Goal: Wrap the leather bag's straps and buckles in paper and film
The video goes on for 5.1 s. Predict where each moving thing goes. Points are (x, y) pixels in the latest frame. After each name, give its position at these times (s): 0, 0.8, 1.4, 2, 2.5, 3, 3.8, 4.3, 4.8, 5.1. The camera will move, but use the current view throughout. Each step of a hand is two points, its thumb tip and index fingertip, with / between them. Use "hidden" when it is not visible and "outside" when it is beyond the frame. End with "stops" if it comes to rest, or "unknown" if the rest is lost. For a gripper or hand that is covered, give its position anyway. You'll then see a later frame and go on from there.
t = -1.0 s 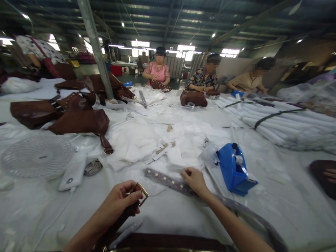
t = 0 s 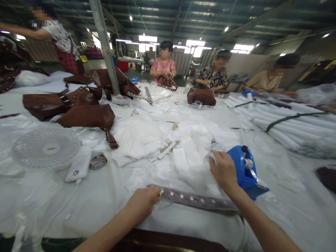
brown leather strap with gold buckle: (153, 193) (139, 202) (120, 213) (121, 228) (114, 238) (122, 237) (124, 234) (120, 243) (111, 247) (123, 242)
thin white wrapping paper sheet: (212, 158) (189, 167) (144, 200) (137, 237) (148, 214) (148, 216) (149, 214) (168, 213) (166, 202) (161, 214)
right hand: (208, 158)/(205, 153) (186, 145)/(187, 151) (140, 217)/(132, 218) (139, 227)/(137, 231) (151, 210)/(152, 207) (152, 214)/(152, 210) (151, 214)/(145, 218) (144, 224)/(136, 224) (151, 212)/(147, 227) (143, 221)/(144, 239)

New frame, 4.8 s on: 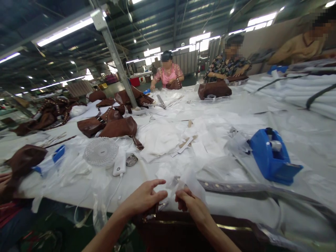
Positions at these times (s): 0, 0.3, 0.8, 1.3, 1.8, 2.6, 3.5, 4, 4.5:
brown leather strap with gold buckle: (153, 208) (160, 205) (166, 209) (163, 198) (163, 201) (173, 197) (177, 202) (176, 200) (179, 204)
thin white wrapping paper sheet: (189, 182) (186, 188) (190, 192) (191, 192) (190, 190) (197, 191) (201, 189) stops
left hand: (167, 191)/(167, 183) (172, 188)/(171, 196) (177, 191)/(174, 198) (171, 198)/(171, 184) (154, 214)/(161, 197) (185, 194)/(181, 194) (191, 204)/(189, 189) (189, 200)/(185, 200) (191, 203)/(187, 207)
right hand: (178, 190)/(177, 201) (172, 194)/(175, 206) (177, 190)/(176, 190) (181, 188)/(179, 186) (183, 183)/(183, 184) (197, 186)/(197, 185) (193, 184)/(194, 183) (194, 184)/(194, 184) (193, 186)/(193, 187)

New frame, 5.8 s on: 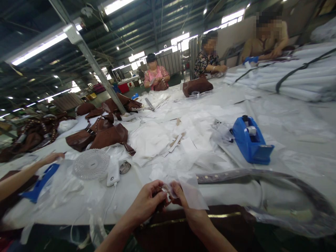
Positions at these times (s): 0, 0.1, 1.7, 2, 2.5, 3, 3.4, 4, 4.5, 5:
brown leather strap with gold buckle: (162, 198) (162, 198) (156, 195) (157, 196) (157, 195) (156, 195) (154, 191) (153, 191) (151, 191) (157, 204)
thin white wrapping paper sheet: (187, 191) (188, 191) (176, 182) (175, 183) (175, 181) (175, 181) (167, 179) (165, 180) (162, 181) (185, 177)
left hand: (169, 192)/(171, 192) (168, 190)/(168, 191) (161, 197)/(164, 188) (162, 199)/(162, 184) (162, 200)/(160, 194) (160, 199)/(161, 196) (159, 191)/(157, 193) unknown
right hand: (172, 181)/(169, 191) (172, 181)/(169, 191) (168, 186)/(166, 194) (164, 190)/(162, 200) (164, 190)/(162, 201) (163, 191)/(157, 207) (162, 193)/(163, 191) unknown

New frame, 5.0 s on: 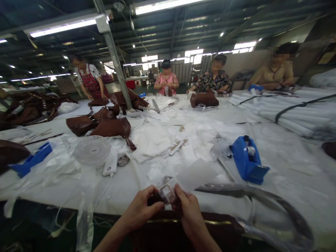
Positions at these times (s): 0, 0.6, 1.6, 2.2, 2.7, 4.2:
brown leather strap with gold buckle: (159, 199) (158, 198) (156, 189) (158, 187) (156, 185) (153, 187)
thin white wrapping paper sheet: (189, 179) (186, 188) (163, 179) (161, 179) (160, 177) (157, 179)
left hand: (163, 203)/(162, 198) (163, 205)/(162, 186) (159, 188)/(159, 189) (158, 185)/(156, 192) (160, 185)/(158, 189) (153, 189)/(155, 188)
right hand: (175, 183)/(171, 192) (175, 184)/(167, 188) (165, 183)/(160, 192) (161, 186)/(160, 197) (164, 189)/(160, 187) (157, 186)/(156, 191)

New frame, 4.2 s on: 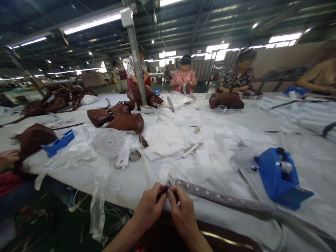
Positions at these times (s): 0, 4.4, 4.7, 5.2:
brown leather strap with gold buckle: (164, 190) (160, 201) (156, 199) (161, 192)
thin white wrapping paper sheet: (169, 182) (177, 187) (167, 187) (165, 187)
left hand: (165, 193)/(167, 192) (138, 205)/(135, 200) (159, 205)/(153, 188) (161, 195)/(157, 191)
right hand: (170, 191)/(167, 195) (150, 213)/(148, 199) (148, 220)/(144, 202) (243, 227)/(235, 219)

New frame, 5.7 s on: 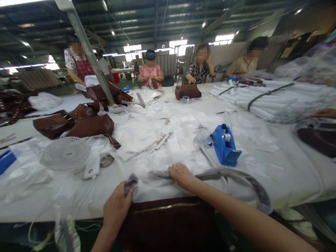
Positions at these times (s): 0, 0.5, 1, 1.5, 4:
brown leather strap with gold buckle: (129, 185) (136, 185) (133, 196) (128, 211) (128, 211)
long studded strap in film: (210, 174) (222, 161) (333, 240) (263, 224) (198, 166)
thin white wrapping paper sheet: (133, 179) (140, 180) hidden hidden hidden
left hand: (131, 188)/(127, 182) (137, 181)/(133, 172) (308, 156)/(255, 140) (234, 172)/(220, 156) unknown
right hand: (176, 173)/(172, 173) (210, 153)/(203, 153) (261, 170)/(253, 168) (235, 201)/(251, 219) (189, 167)/(193, 162)

